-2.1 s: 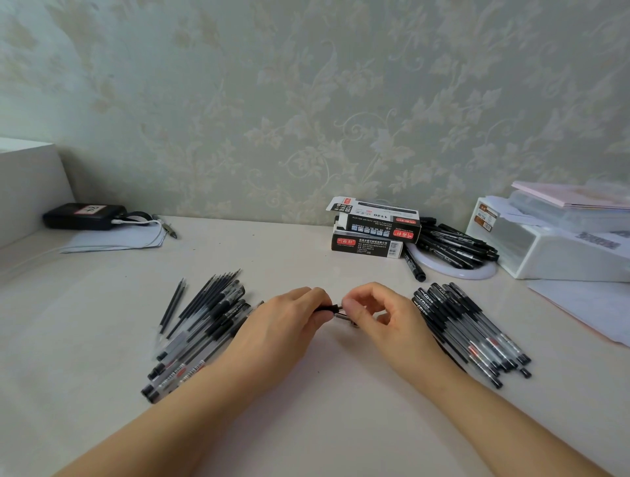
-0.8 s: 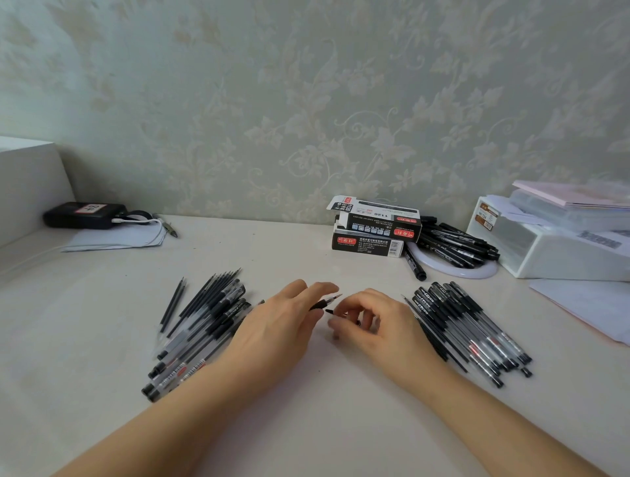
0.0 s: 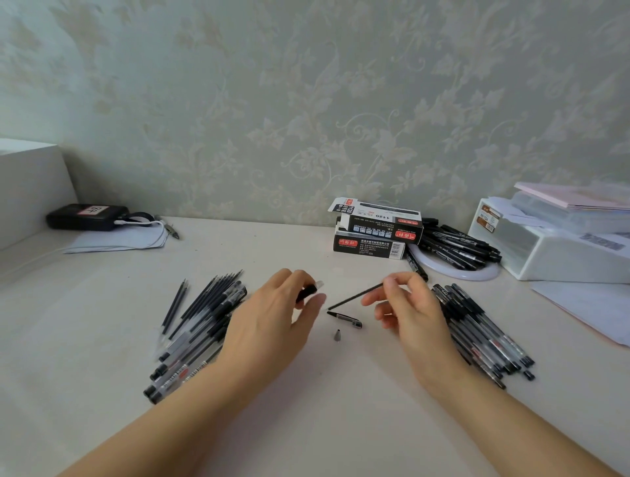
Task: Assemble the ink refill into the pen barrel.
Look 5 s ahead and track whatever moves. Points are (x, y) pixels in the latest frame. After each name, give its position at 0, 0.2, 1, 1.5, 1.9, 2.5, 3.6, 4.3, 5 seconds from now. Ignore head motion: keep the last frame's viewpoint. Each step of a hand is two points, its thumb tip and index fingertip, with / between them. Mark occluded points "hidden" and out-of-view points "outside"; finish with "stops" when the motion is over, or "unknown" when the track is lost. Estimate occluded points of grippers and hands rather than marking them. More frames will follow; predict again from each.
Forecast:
clear pen barrel with black grip: (306, 292) (317, 307) (215, 284) (322, 325) (322, 319) (320, 314) (319, 312) (326, 316) (322, 316)
silver cone pen tip: (338, 335) (338, 335) (338, 335) (338, 335) (338, 335) (338, 335) (336, 331) (337, 314) (342, 314)
black ink refill with clear end: hidden hidden hidden (395, 309) (376, 287) (379, 293) (339, 304) hidden hidden
left hand: (322, 292)/(315, 293) (335, 306)/(329, 309) (210, 280)/(206, 289) (339, 326)/(329, 324) (333, 316)/(334, 326) (332, 310)/(338, 303) (331, 311)/(341, 299) (326, 312)/(334, 314) (332, 317)/(339, 311)
right hand: (387, 279)/(382, 287) (374, 283)/(369, 290) (387, 307)/(399, 313) (394, 303)/(406, 309) (377, 290)/(384, 299) (415, 275)/(402, 281) (336, 329)/(336, 329) (340, 320)/(338, 312) (343, 295)/(341, 321)

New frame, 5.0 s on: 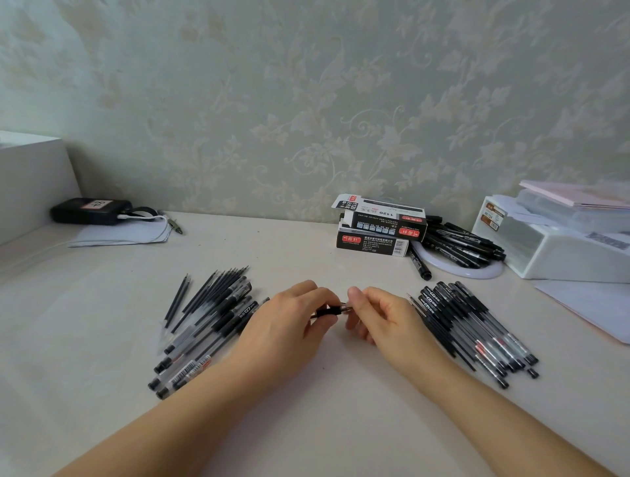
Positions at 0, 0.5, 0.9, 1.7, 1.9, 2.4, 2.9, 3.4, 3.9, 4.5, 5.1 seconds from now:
clear pen barrel with black grip: (326, 312) (326, 310) (324, 310) (324, 313) (321, 312) (310, 298) (308, 307) (316, 307) (321, 309) (351, 285) (427, 291)
pen cap with black clip: (348, 311) (348, 311) (348, 311) (348, 311) (348, 311) (348, 311) (339, 311) (341, 307) (341, 310) (379, 266) (423, 276)
silver cone pen tip: (345, 310) (343, 308) (342, 306) (345, 311) (342, 309) (333, 292) (330, 306) hidden hidden hidden hidden
clear pen barrel with black grip: (220, 345) (220, 345) (220, 345) (220, 345) (220, 345) (220, 345) (220, 345) (220, 345) (220, 345) (220, 345) (243, 327)
left hand: (336, 312)/(343, 307) (335, 312)/(344, 309) (336, 312)/(341, 308) (340, 314)/(339, 317) (336, 306)/(342, 312) (319, 297)/(322, 297) (315, 305)/(320, 304) (330, 307)/(332, 305) (332, 304)/(335, 306) (335, 302)/(358, 269) (299, 295)/(310, 292)
right hand: (347, 290)/(344, 317) (341, 302)/(342, 312) (345, 294)/(341, 312) (340, 302)/(347, 317) (343, 299)/(350, 316) (359, 292)/(353, 298) (348, 310)/(346, 312) (345, 305)/(341, 308) (345, 306)/(341, 310) (355, 284)/(347, 288) (424, 286)/(432, 294)

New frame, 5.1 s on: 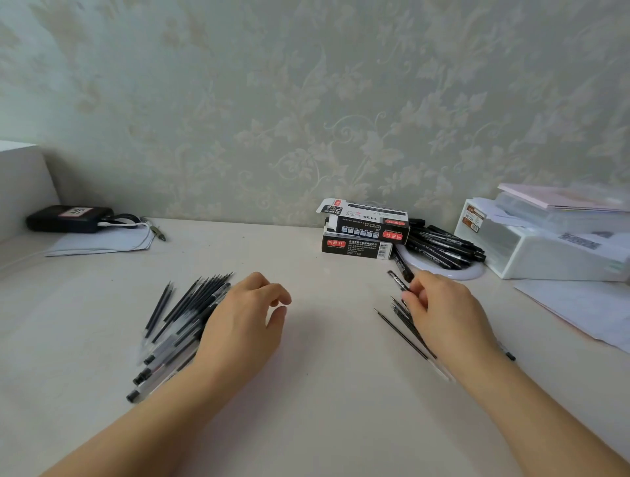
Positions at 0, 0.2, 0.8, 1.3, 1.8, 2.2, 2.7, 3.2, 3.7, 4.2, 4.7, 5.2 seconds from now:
pen cap with black clip: (398, 280) (409, 288) hidden hidden hidden hidden hidden hidden hidden hidden hidden hidden
clear pen barrel with black grip: (226, 334) (233, 328) (253, 311) (217, 328) (303, 318) (307, 320) (312, 322) (311, 316) (301, 310) (308, 317) (311, 317) (313, 319)
pen cap with black clip: (251, 312) (252, 311) (256, 309) (298, 309) (315, 317) (315, 320) (318, 321) (319, 316) (318, 324) stops
silver cone pen tip: hidden hidden hidden hidden hidden hidden hidden hidden (316, 305) (325, 315) (326, 318) (325, 321)
left hand: (282, 301)/(293, 297) (275, 303)/(280, 296) (257, 302)/(244, 300) (297, 303)/(289, 303) (316, 316)/(309, 320) (317, 318)/(313, 323) (320, 323)/(317, 324) (324, 317)/(315, 310) (306, 309)/(301, 311) (323, 320)/(314, 311) (321, 318)/(315, 319) (320, 317)/(317, 322)
right hand: (406, 289)/(413, 296) (421, 290)/(428, 295) (364, 301)/(365, 303) (319, 326)/(317, 310) (326, 315)/(325, 322) (323, 320)/(317, 320) (324, 323)/(316, 323) (326, 319)/(321, 321) (322, 329)/(320, 317) (329, 313)/(327, 321) (328, 318)/(325, 322) (327, 325)/(323, 322)

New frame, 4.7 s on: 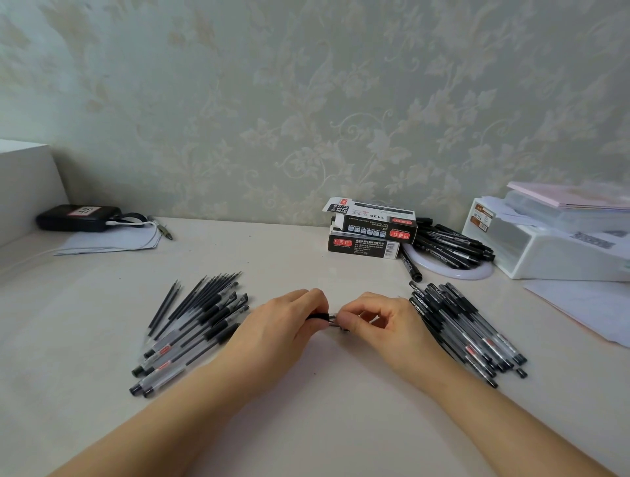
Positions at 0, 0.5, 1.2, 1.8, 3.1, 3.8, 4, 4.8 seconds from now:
clear pen barrel with black grip: (319, 317) (322, 318) (322, 315) (319, 315) (308, 299) (308, 301) (310, 305) (212, 278)
silver cone pen tip: (334, 318) (332, 320) (334, 316) (335, 315) (324, 333) stops
thin black ink refill: hidden hidden hidden hidden (336, 287) (348, 298) (344, 299) hidden
left hand: (328, 317)/(323, 318) (327, 317)/(324, 321) (332, 315)/(325, 321) (329, 315)/(323, 321) (312, 297)/(324, 290) (334, 308)/(324, 301) (328, 308)/(324, 310) (209, 275)/(202, 287)
right hand: (336, 317)/(332, 322) (335, 325)/(331, 321) (335, 312)/(333, 316) (336, 319)/(335, 308) (330, 320)/(332, 316) (362, 280)/(355, 290) (360, 283)/(349, 288) (373, 280)/(366, 283)

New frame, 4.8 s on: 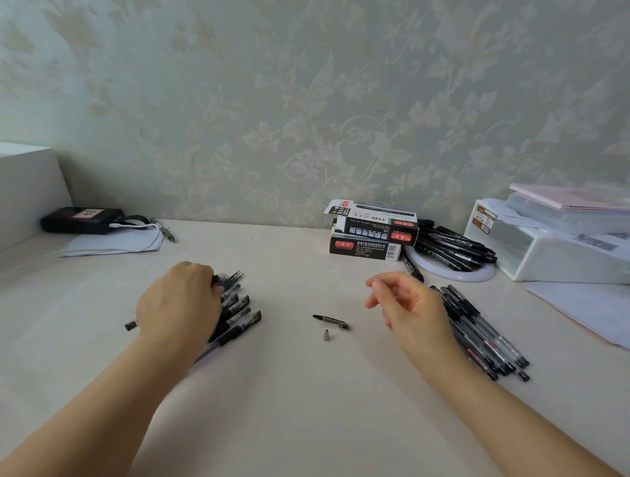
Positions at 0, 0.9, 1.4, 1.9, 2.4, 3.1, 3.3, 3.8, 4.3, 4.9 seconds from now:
clear pen barrel with black grip: (214, 280) (309, 321) (309, 311) (308, 312) (309, 313) (305, 316) (306, 319) (306, 317) (313, 318) (317, 317)
silver cone pen tip: (326, 335) (326, 335) (326, 335) (326, 335) (326, 335) (344, 305) (337, 310) (339, 309) (331, 316) (335, 316)
black ink refill with clear end: hidden (377, 295) (371, 294) (368, 294) (342, 300) (330, 308) (329, 312) (331, 311) hidden hidden
left hand: (211, 278)/(204, 289) (337, 322)/(324, 306) (323, 307)/(323, 305) (326, 307)/(327, 305) (331, 311)/(328, 307) (323, 311)/(328, 305) (328, 315)/(332, 310) (327, 314)/(332, 310) (326, 319)/(327, 324) (332, 322)/(335, 319)
right hand: (374, 282)/(367, 286) (382, 295)/(386, 296) (394, 280)/(388, 287) (388, 280)/(382, 286) (329, 313)/(326, 302) (344, 306)/(341, 307) (340, 314)/(336, 306) (340, 314)/(339, 307) (334, 318)/(333, 316) (332, 310)/(334, 323)

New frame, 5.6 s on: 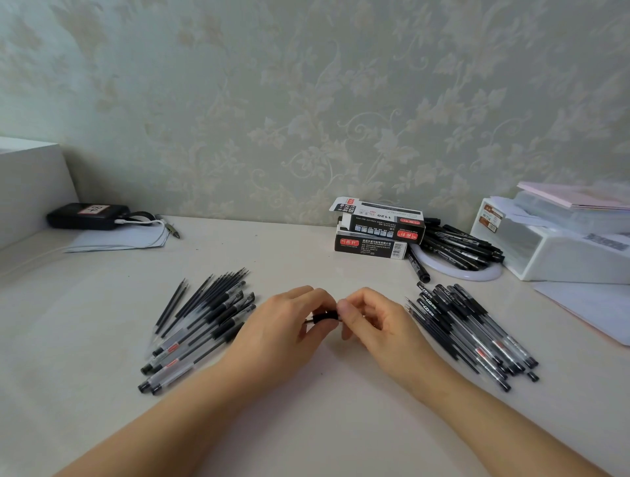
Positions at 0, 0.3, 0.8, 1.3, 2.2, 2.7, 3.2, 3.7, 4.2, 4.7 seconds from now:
clear pen barrel with black grip: (323, 316) (324, 317) (316, 310) (305, 312) (319, 315) (323, 319) (343, 303) (439, 281) (439, 289) hidden
pen cap with black clip: (340, 320) (340, 320) (340, 320) (348, 306) (339, 316) (339, 320) (372, 285) (422, 267) (425, 285) hidden
capped clear gel pen: (202, 355) (202, 355) (202, 355) (202, 355) (202, 355) (202, 355) (202, 355) (202, 355) (202, 355) (271, 312)
left hand: (337, 321)/(339, 318) (337, 320)/(340, 321) (330, 312)/(329, 312) (317, 309)/(321, 310) (335, 314)/(322, 317) (340, 320)/(326, 323) (345, 315)/(355, 295) (339, 319)/(345, 321) (299, 301)/(299, 289) (279, 302)/(264, 299)
right hand: (339, 304)/(339, 322) (341, 306)/(348, 330) (348, 295)/(348, 313) (350, 312)/(350, 310) (343, 309)/(340, 317) (338, 311)/(340, 320) (360, 289)/(351, 290) (434, 277)/(428, 275) (440, 288)/(431, 276) (340, 325)/(332, 317)

